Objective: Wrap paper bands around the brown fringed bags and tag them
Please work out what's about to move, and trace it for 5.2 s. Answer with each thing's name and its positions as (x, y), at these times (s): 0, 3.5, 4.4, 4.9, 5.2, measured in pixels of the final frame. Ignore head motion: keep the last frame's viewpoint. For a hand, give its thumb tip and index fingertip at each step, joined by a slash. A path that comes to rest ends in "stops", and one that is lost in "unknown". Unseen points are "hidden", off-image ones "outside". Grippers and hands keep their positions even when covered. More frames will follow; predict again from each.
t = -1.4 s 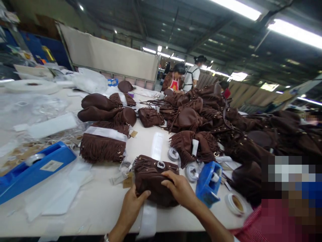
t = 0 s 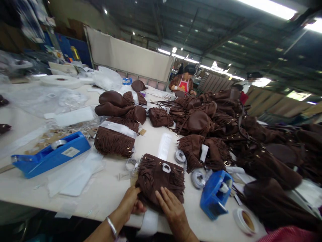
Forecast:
white paper sheet: hidden outside (156, 203) (153, 203) (150, 205)
left hand: (143, 185)/(145, 190) outside (143, 200)/(139, 205) stops
right hand: (166, 202)/(157, 193) (165, 207)/(155, 193) (172, 195)/(163, 184) (169, 208)/(159, 193) (159, 217)/(157, 197)

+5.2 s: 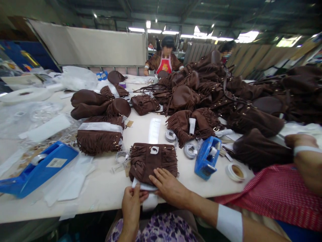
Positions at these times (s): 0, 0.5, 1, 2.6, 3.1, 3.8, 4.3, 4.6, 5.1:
brown fringed bag: (153, 163) (152, 164) (152, 165) (147, 156) (147, 159) (149, 160) (151, 162) (149, 164) (145, 163)
white paper sheet: (145, 186) (153, 187) stops
left hand: (138, 183)/(137, 188) (143, 188)/(146, 179) (146, 188)/(146, 183) (150, 173)/(154, 173) (150, 171)/(149, 164) (154, 174)/(147, 163) stops
right hand: (155, 193)/(150, 177) (157, 193)/(151, 178) (159, 191)/(152, 180) (139, 134)/(143, 136) (132, 142)/(139, 145) (133, 142)/(139, 143) (127, 133)/(130, 132) (112, 140)/(114, 124) (128, 148)/(130, 136)

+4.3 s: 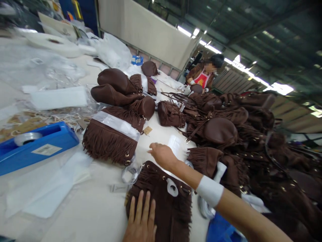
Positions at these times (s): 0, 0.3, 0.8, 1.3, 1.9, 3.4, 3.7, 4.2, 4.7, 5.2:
brown fringed bag: (160, 204) (157, 206) (157, 211) (161, 210) (166, 212) (169, 216) (172, 218) (174, 220) (177, 222) (168, 216)
left hand: (158, 224)/(155, 202) (159, 224)/(157, 205) (160, 224)/(156, 203) (154, 226)/(157, 206) (158, 241)/(177, 233) outside/(174, 225) outside/(176, 226) outside/(173, 226) outside/(179, 234) outside/(182, 236)
right hand: (148, 154)/(151, 150) (135, 170)/(147, 148) (144, 179)/(152, 162) (164, 231)/(167, 208) (187, 200)/(191, 192) outside/(206, 233) outside/(191, 237) outside outside (192, 188)/(190, 187)

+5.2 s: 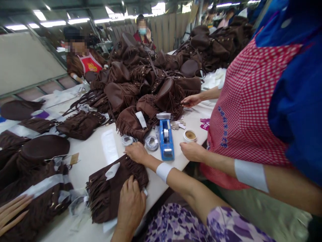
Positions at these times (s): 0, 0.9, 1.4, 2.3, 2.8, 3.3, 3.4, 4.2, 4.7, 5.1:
left hand: (139, 190)/(137, 181) (136, 195)/(139, 179) (140, 191)/(128, 180) (138, 191)/(137, 175) (138, 191)/(140, 176) (134, 194)/(137, 178) (135, 194)/(137, 177) (135, 192)/(141, 176) (141, 193)/(142, 176) (143, 194)/(145, 177)
right hand: (124, 152)/(127, 152) (122, 151)/(127, 149) (136, 167)/(138, 157) (152, 184)/(148, 179) (147, 182)/(147, 182) (150, 182)/(144, 176) (150, 181)/(142, 175) (152, 182)/(146, 179) (125, 154)/(128, 151) (122, 151)/(126, 149)

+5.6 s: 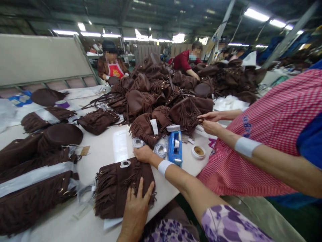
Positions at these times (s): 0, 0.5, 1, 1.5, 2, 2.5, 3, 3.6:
brown fringed bag: (124, 188) (124, 189) (121, 189) (121, 188) (120, 192) (119, 191) (116, 192) (119, 189)
left hand: (143, 197)/(154, 182) (144, 198)/(153, 182) (138, 204)/(144, 180) (125, 197)/(122, 180) (126, 199)/(123, 186) (125, 198)/(118, 189) (125, 199)/(117, 188) (124, 197)/(119, 186)
right hand: (134, 152)/(137, 151) (138, 162)/(138, 162) (146, 188)/(141, 177) (148, 190)/(140, 182) (148, 188)/(140, 179) (135, 179)/(134, 174) (138, 185)/(133, 177) (132, 188)/(129, 178)

